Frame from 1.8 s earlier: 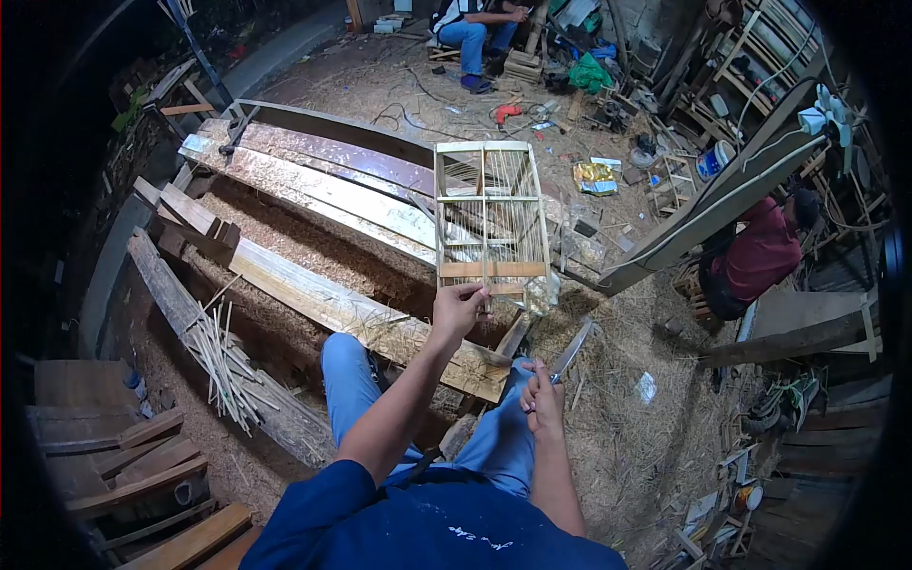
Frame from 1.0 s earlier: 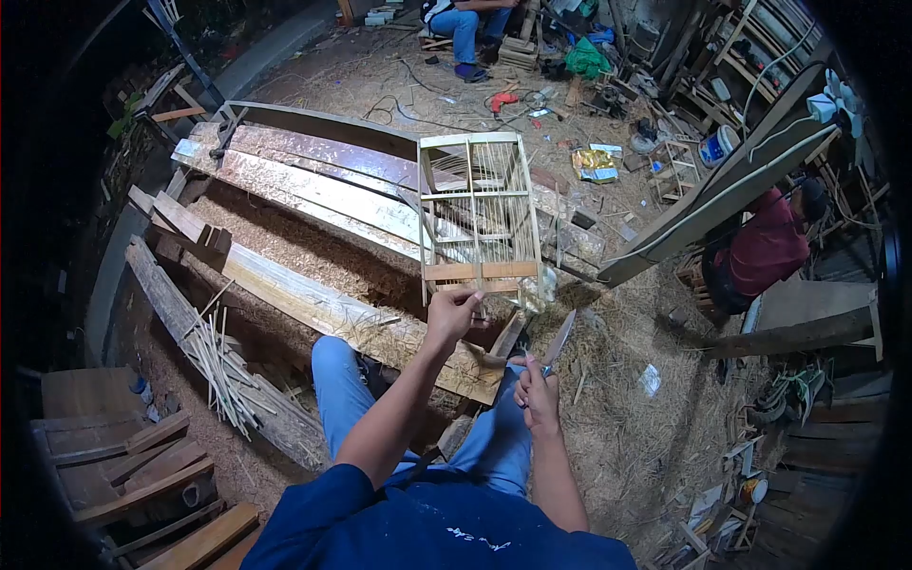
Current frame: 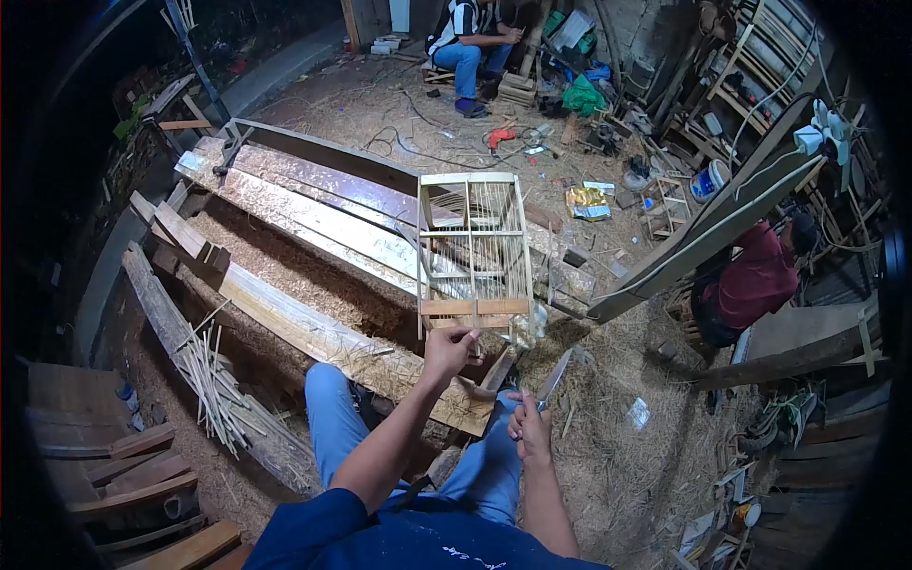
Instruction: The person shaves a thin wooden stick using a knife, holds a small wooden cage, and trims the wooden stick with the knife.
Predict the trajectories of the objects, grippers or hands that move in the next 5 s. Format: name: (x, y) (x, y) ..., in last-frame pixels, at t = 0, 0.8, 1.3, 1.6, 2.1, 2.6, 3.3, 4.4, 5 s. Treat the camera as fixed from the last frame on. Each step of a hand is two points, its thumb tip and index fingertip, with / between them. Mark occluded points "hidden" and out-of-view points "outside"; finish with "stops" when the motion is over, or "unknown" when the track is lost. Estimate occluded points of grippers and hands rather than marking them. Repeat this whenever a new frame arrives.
thin wooden stick: (472, 268) (471, 269) (435, 263) (365, 262) (258, 292) (209, 345) (287, 460) (314, 447) (331, 447)
steel-bladed knife: (550, 386) (557, 413) (523, 418) (446, 362) (296, 327) (243, 364) (314, 486) (347, 487) (345, 487)
left hand: (478, 330)/(480, 334) (476, 328)/(479, 332) (436, 353)/(431, 346) (372, 368)/(373, 358) (275, 396)/(272, 385) (240, 432)/(232, 421) (313, 508)/(310, 490) (323, 491)/(327, 488) (332, 493)/(340, 498)
right hand: (527, 391)/(510, 398) (532, 416)/(514, 422) (497, 423)/(479, 429) (408, 375)/(405, 381) (271, 355)/(275, 352) (228, 393)/(236, 388) (314, 488)/(300, 473) (350, 489)/(346, 476) (364, 501)/(371, 494)

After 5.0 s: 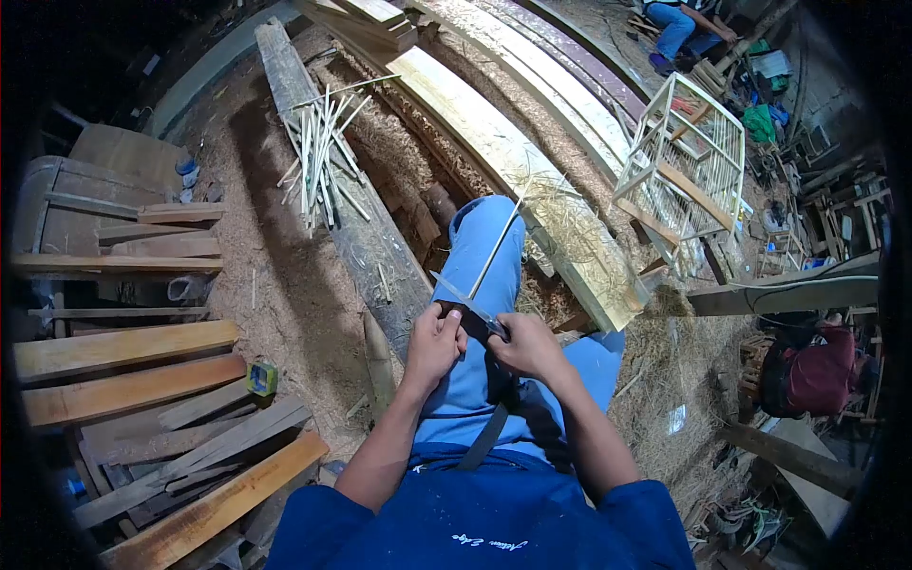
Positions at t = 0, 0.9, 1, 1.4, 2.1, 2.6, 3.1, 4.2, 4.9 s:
thin wooden stick: (496, 248) (497, 257) (495, 257) (488, 263) (495, 259) (486, 312) (496, 261) (443, 358) (470, 313)
steel-bladed knife: (475, 309) (479, 309) (478, 312) (470, 323) (478, 308) (505, 293) (476, 313) (499, 287) (485, 306)
left hand: (457, 309)/(460, 321) (472, 325)/(475, 335) (472, 325)/(473, 337) (457, 342)/(462, 350) (471, 319)/(479, 331) (445, 384)/(456, 398) (466, 323)/(475, 336) (396, 433)/(408, 448) (429, 394)/(431, 399)
right hand: (492, 337)/(501, 334) (504, 336)/(506, 328) (500, 337)/(503, 328) (495, 339)/(496, 333) (498, 334)/(499, 322) (519, 317)/(521, 316) (497, 342)/(504, 333) (514, 312)/(522, 308) (511, 330)/(517, 327)

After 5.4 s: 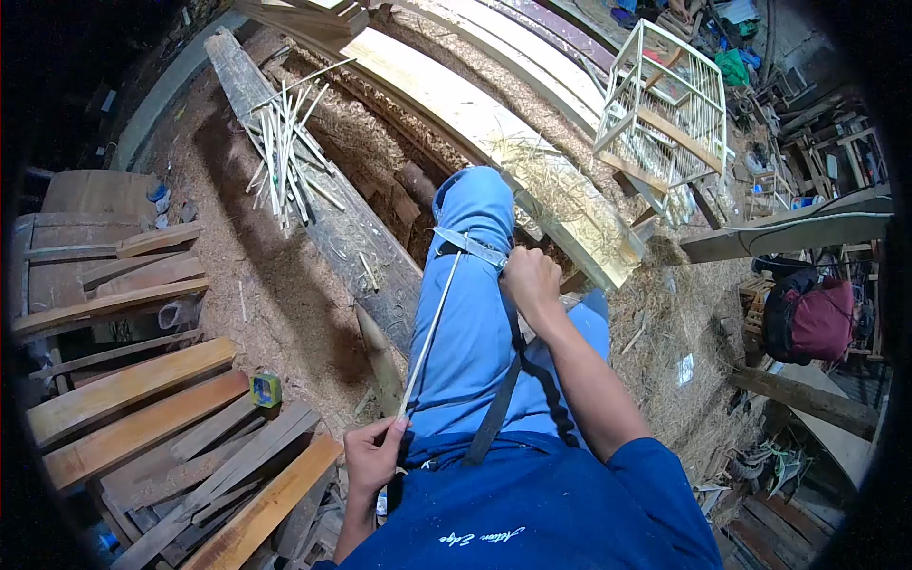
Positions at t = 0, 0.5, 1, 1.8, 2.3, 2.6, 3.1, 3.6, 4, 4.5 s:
thin wooden stick: (432, 332) (465, 268) (494, 250) (466, 316) (460, 247) (477, 239) (485, 237) (464, 287) (479, 234) (467, 280)
steel-bladed knife: (480, 251) (478, 262) (473, 296) (516, 245) (467, 293) (465, 301) (468, 297) (498, 260) (452, 283) (502, 245)
left hand: (402, 421)/(406, 422) (424, 354)/(432, 356) (467, 327)/(472, 327) (434, 401)/(439, 402) (432, 330)/(442, 323) (448, 324)/(451, 309) (456, 317)/(453, 304) (422, 378)/(426, 363) (448, 313)/(448, 300) (424, 368)/(428, 355)
right hand: (517, 266)/(519, 269) (511, 288)/(516, 285) (505, 324)/(506, 313) (536, 274)/(541, 274) (475, 316)/(487, 277) (483, 328)/(472, 294) (484, 326)/(471, 296) (510, 286)/(507, 258) (474, 309)/(460, 283) (518, 270)/(512, 246)

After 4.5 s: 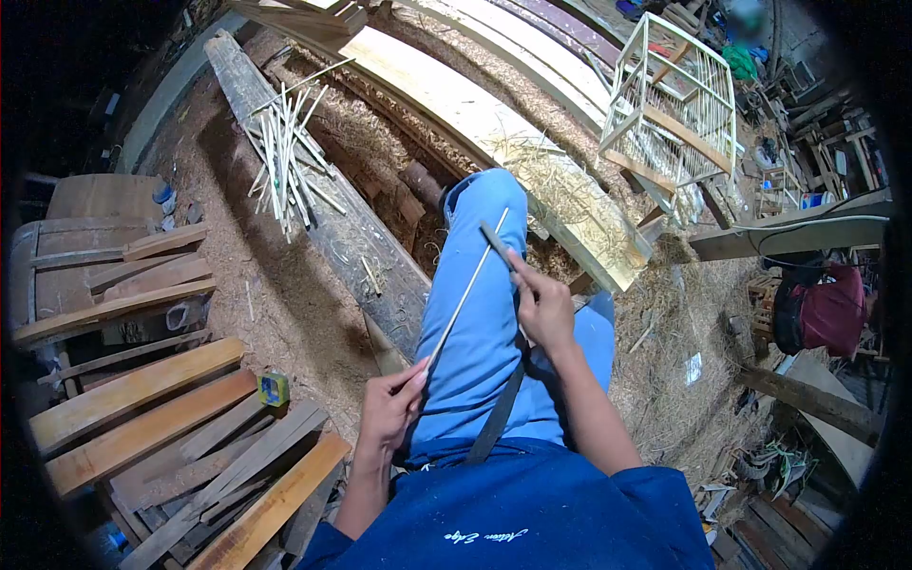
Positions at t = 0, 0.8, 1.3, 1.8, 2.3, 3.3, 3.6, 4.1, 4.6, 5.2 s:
thin wooden stick: (467, 288) (490, 241) (456, 304) (470, 267) (464, 290) (486, 258) (489, 256) (487, 257) (466, 302) (477, 256)
steel-bladed knife: (503, 252) (469, 283) (486, 257) (466, 281) (475, 270) (482, 295) (479, 299) (473, 303) (476, 288) (472, 270)
left hand: (424, 377)/(429, 363) (459, 318)/(461, 301) (415, 398)/(420, 380) (440, 357)/(441, 339) (424, 379)/(426, 363) (450, 338)/(455, 315) (458, 334)/(461, 311) (454, 340)/(457, 321) (422, 397)/(426, 377) (455, 336)/(458, 310)
right hand: (519, 277)/(513, 253) (489, 308)/(480, 283) (500, 281)/(495, 257) (485, 304)/(476, 281) (488, 296)/(484, 272) (493, 326)/(490, 297) (493, 336)/(489, 301) (495, 339)/(482, 308) (498, 326)/(485, 294) (495, 305)/(483, 275)

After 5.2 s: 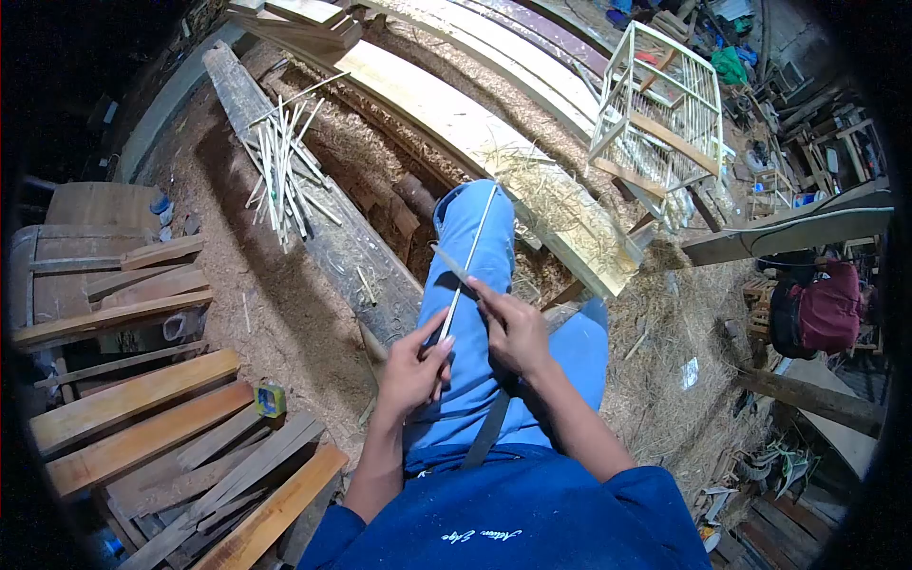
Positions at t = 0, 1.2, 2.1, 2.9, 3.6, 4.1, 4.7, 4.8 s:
thin wooden stick: (469, 262) (447, 324) (455, 305) (460, 299) (431, 343) (460, 297) (438, 340) (439, 340)
steel-bladed knife: (465, 276) (493, 255) (480, 273) (474, 278) (493, 249) (474, 283) (479, 268) (481, 262)
left hand: (449, 340)/(451, 315) (412, 405)/(412, 386) (420, 397)/(429, 379) (421, 386)/(433, 369) (391, 429)/(402, 411) (433, 387)/(440, 368) (405, 426)/(413, 408) (398, 435)/(405, 417)
right hand: (487, 311)/(475, 281) (508, 290)/(500, 262) (499, 303)/(489, 276) (491, 306)/(482, 279) (508, 278)/(501, 250) (495, 312)/(484, 288) (492, 294)/(485, 269) (498, 291)/(490, 265)

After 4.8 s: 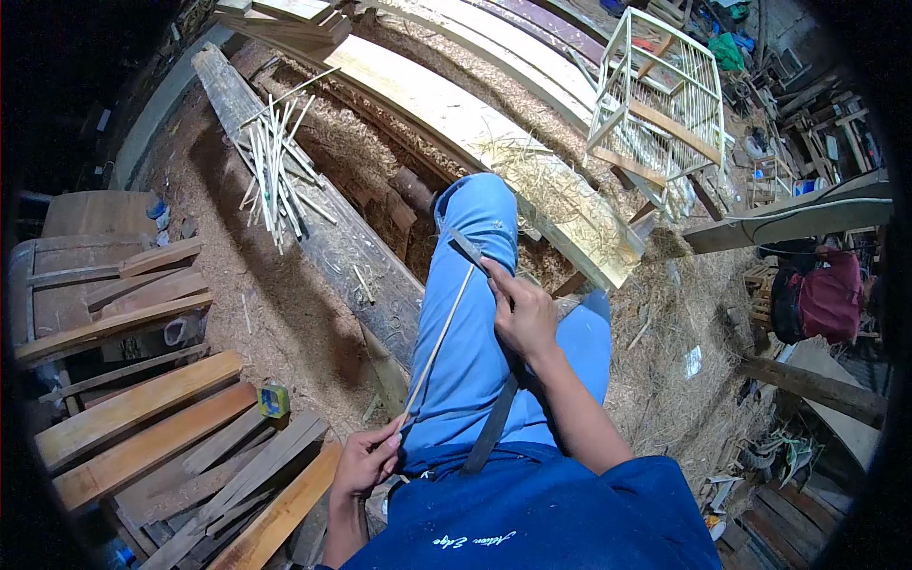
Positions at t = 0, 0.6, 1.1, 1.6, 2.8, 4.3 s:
thin wooden stick: (439, 339) (476, 247) (454, 299) (440, 348) (432, 335) (435, 338)
steel-bladed knife: (479, 258) (462, 283) (471, 268) (475, 261) (486, 256) (477, 258)
left hand: (400, 437)/(407, 418) (449, 333)/(452, 312) (422, 393)/(429, 374) (406, 429)/(416, 409) (399, 420)/(407, 397) (406, 420)/(413, 393)
right hand: (498, 288)/(488, 261) (484, 311)/(472, 285) (489, 294)/(479, 269) (492, 291)/(485, 265) stops

